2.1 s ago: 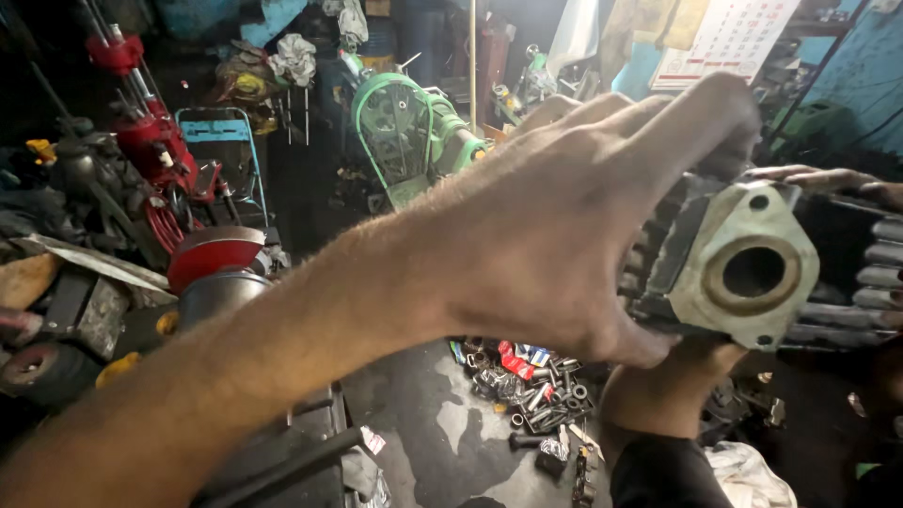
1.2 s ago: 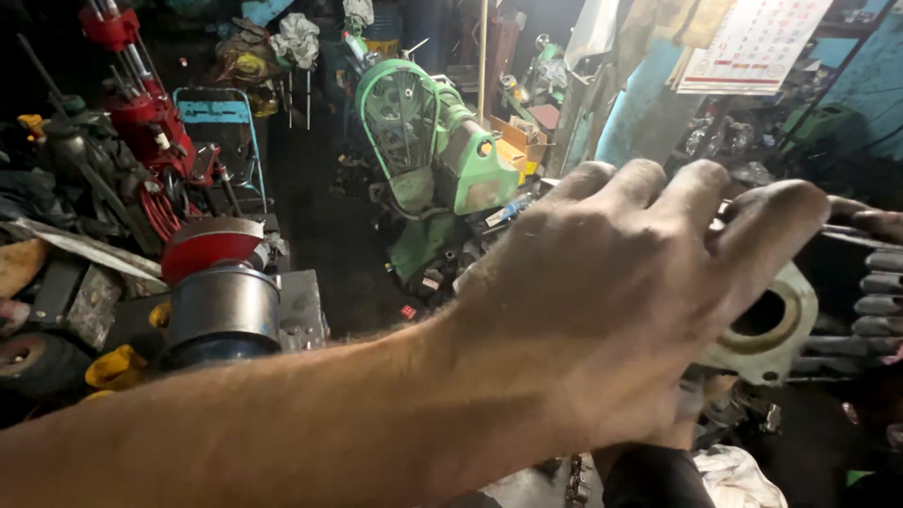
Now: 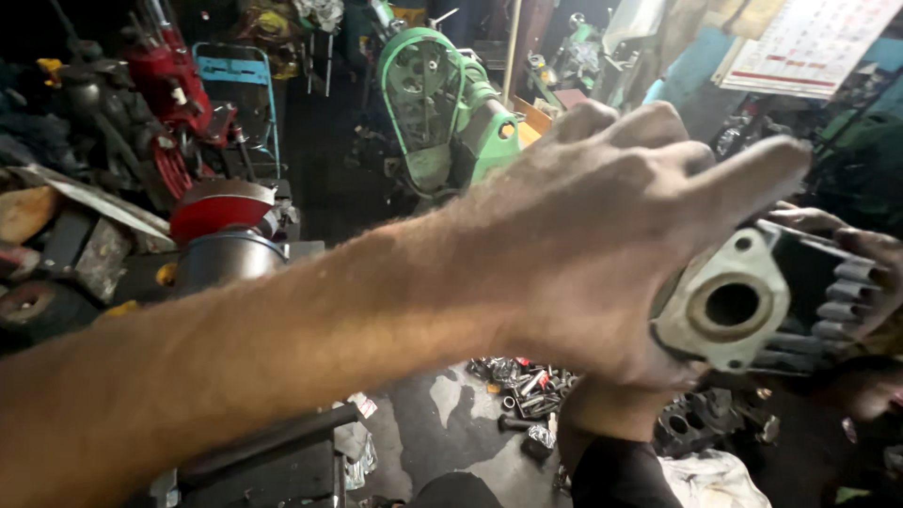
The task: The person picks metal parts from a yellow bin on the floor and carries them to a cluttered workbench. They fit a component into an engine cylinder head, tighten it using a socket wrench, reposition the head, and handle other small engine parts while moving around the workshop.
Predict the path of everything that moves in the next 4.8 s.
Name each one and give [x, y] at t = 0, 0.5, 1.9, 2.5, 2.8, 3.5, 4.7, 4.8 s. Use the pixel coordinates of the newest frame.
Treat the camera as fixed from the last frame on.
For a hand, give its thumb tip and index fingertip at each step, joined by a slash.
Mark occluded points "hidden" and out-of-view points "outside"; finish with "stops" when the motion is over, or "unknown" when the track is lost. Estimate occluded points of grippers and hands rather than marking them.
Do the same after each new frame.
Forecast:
engine cylinder head: [769, 299] [710, 300] [297, 394] outside outside outside outside outside
left hand: [687, 369]/[786, 168] [623, 380]/[682, 198] outside outside outside outside outside outside
right hand: [851, 323]/[845, 277] [783, 298]/[778, 259] [384, 381]/[365, 331] outside outside outside outside outside

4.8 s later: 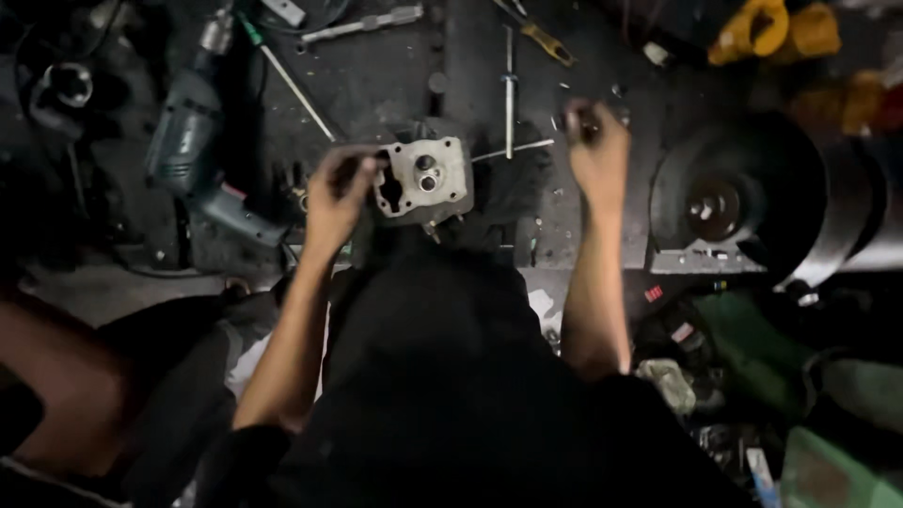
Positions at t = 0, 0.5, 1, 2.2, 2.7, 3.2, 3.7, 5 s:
engine cylinder head: [425, 176] [419, 180] [422, 174] [416, 121] [416, 121] [435, 148] [428, 142] [432, 134]
steel T-handle wrench: [509, 113] [509, 113] [518, 99] [567, 131] [531, 179] [463, 190] [453, 185] [463, 177]
small engine valve: [586, 123] [554, 85] stops
left hand: [376, 162]/[378, 152] [368, 199]/[368, 187] [401, 194]/[350, 154] [513, 220]/[528, 213] [391, 57]/[387, 45] [408, 113]/[405, 106] [411, 123]/[405, 118] [420, 136]/[419, 125]
right hand: [571, 115]/[573, 110] [566, 99]/[588, 74] [507, 131]/[524, 123] [552, 170]/[564, 142] [515, 222]/[537, 153] [467, 206]/[464, 173] [466, 204]/[450, 179] [518, 170]/[499, 176]

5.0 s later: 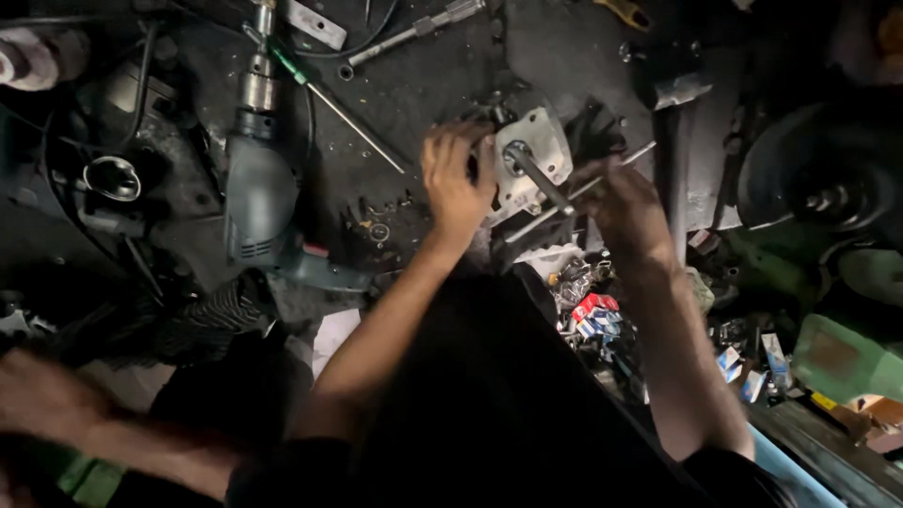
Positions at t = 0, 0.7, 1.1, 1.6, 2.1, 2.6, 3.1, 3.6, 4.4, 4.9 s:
steel T-handle wrench: [546, 185] [532, 180] [543, 189] [541, 181] [541, 185] [551, 191] [540, 188] [549, 190] [540, 184] [558, 200]
left hand: [486, 140]/[485, 130] [478, 140]/[481, 127] [479, 151]/[488, 138] [482, 147]/[489, 132] [491, 156]/[495, 141] [492, 148]/[494, 136] [489, 156]/[495, 144] [489, 148]/[489, 141] [487, 153]/[492, 145] [494, 166]/[494, 151]
right hand: [600, 165]/[572, 167] [530, 214]/[534, 159] [545, 191]/[526, 181] [560, 243]/[550, 156] [533, 235]/[543, 188] [603, 215]/[622, 143] [544, 231]/[546, 180] [577, 184]/[546, 168] [539, 216]/[536, 154] [572, 196]/[544, 179]

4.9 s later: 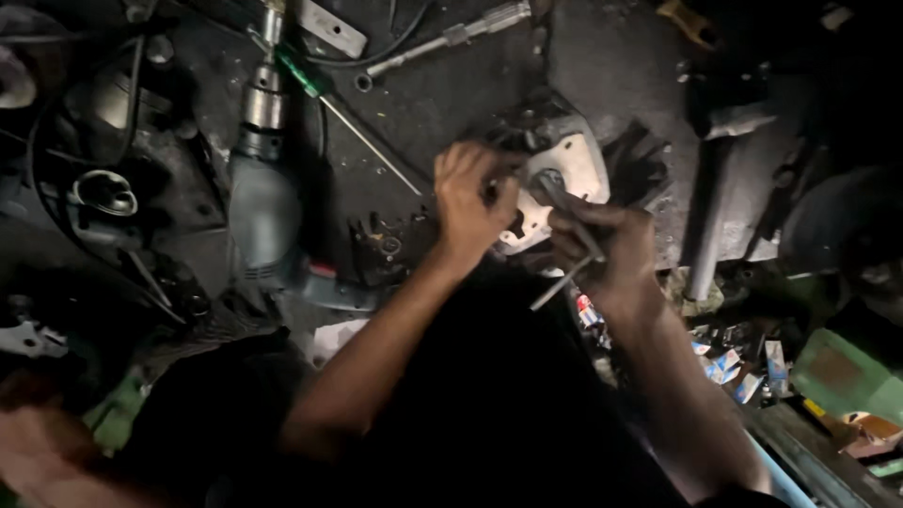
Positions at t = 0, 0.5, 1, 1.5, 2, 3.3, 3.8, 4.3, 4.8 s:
steel T-handle wrench: [576, 226] [561, 211] [573, 227] [567, 211] [576, 227] [583, 227] [566, 209] [583, 226] [659, 320]
left hand: [509, 179]/[511, 163] [506, 171]/[513, 160] [509, 181]/[515, 170] [511, 171]/[518, 160] [520, 188]/[520, 175] [524, 172]/[523, 161] [519, 165]/[524, 162] [525, 179]/[525, 172] [513, 151]/[517, 149]
right hand: [592, 225]/[562, 195] [553, 252]/[571, 185] [585, 231]/[562, 200] [566, 274]/[579, 202] [565, 250]/[566, 201] [602, 226]/[581, 202] [561, 248]/[576, 191] [591, 210]/[555, 199] [718, 384]/[682, 346]

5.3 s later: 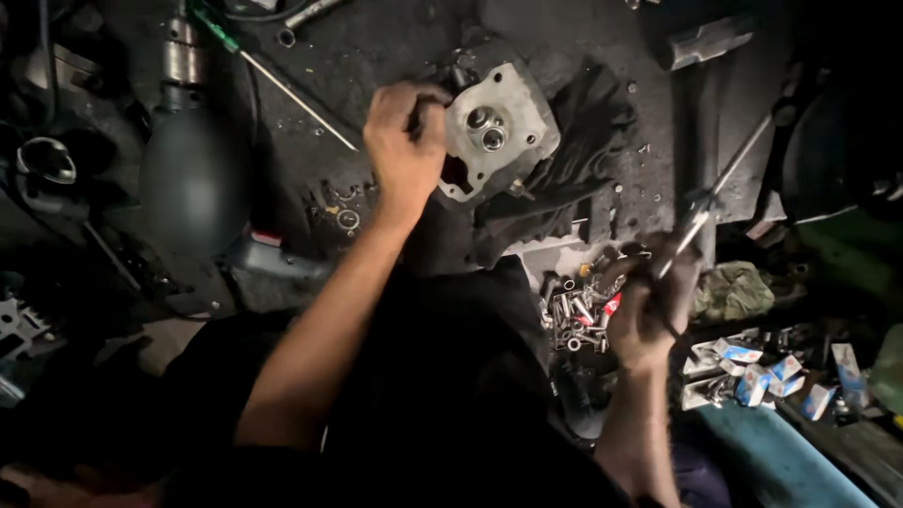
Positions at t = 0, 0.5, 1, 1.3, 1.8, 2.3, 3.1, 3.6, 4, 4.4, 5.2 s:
engine cylinder head: [494, 131] [489, 133] [495, 131] [500, 134] [521, 141] [510, 130] [515, 146] [508, 142] [517, 147] stops
steel T-handle wrench: [689, 233] [514, 189] [506, 167] [517, 159] [544, 171] [510, 155] [523, 176] [515, 162] [521, 157] [526, 168] [535, 178]
left hand: [430, 105]/[437, 102] [413, 110]/[425, 103] [426, 113]/[437, 104] [446, 117]/[448, 105] [464, 134]/[468, 118] [454, 113]/[461, 106] [454, 135]/[462, 125] [451, 120]/[459, 113] [465, 133]/[468, 121] [461, 120]/[465, 113] [465, 124]/[468, 113]
right hand: [639, 274]/[668, 246] [518, 223]/[521, 180] [522, 189]/[500, 129] [532, 181]/[525, 133] [532, 213]/[542, 166] [581, 172]/[582, 87] [540, 182]/[515, 157] [527, 245]/[521, 143] [522, 204]/[531, 147] [590, 165]/[615, 102] [546, 158]/[511, 153]

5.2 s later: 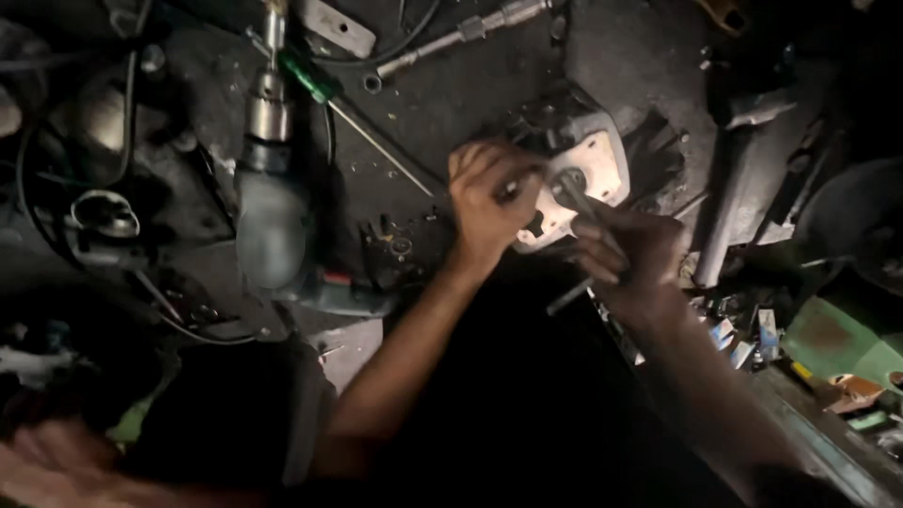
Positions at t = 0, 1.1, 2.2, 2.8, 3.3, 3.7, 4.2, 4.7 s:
engine cylinder head: [571, 181] [526, 174] [533, 202] [511, 179] [521, 199] [520, 188] [500, 159] [519, 177]
steel T-handle wrench: [595, 226] [646, 58] [597, 48] stops
black rag: [653, 158] [653, 158] [612, 171] [578, 208] [610, 188] [600, 202] [542, 198] [647, 149]
left hand: [530, 167]/[537, 159] [483, 153]/[446, 126] [438, 160]/[439, 142] [446, 156]/[437, 134] [436, 163]/[413, 142] [458, 166]/[437, 138] [437, 113]/[418, 90] [549, 93]/[535, 71]
right hand: [604, 205]/[565, 192] [607, 98]/[633, 50] [648, 190]/[652, 177] [512, 237]/[508, 205] [582, 202]/[553, 157] [568, 187]/[573, 134] [533, 176]/[523, 142] [599, 164]/[611, 133]

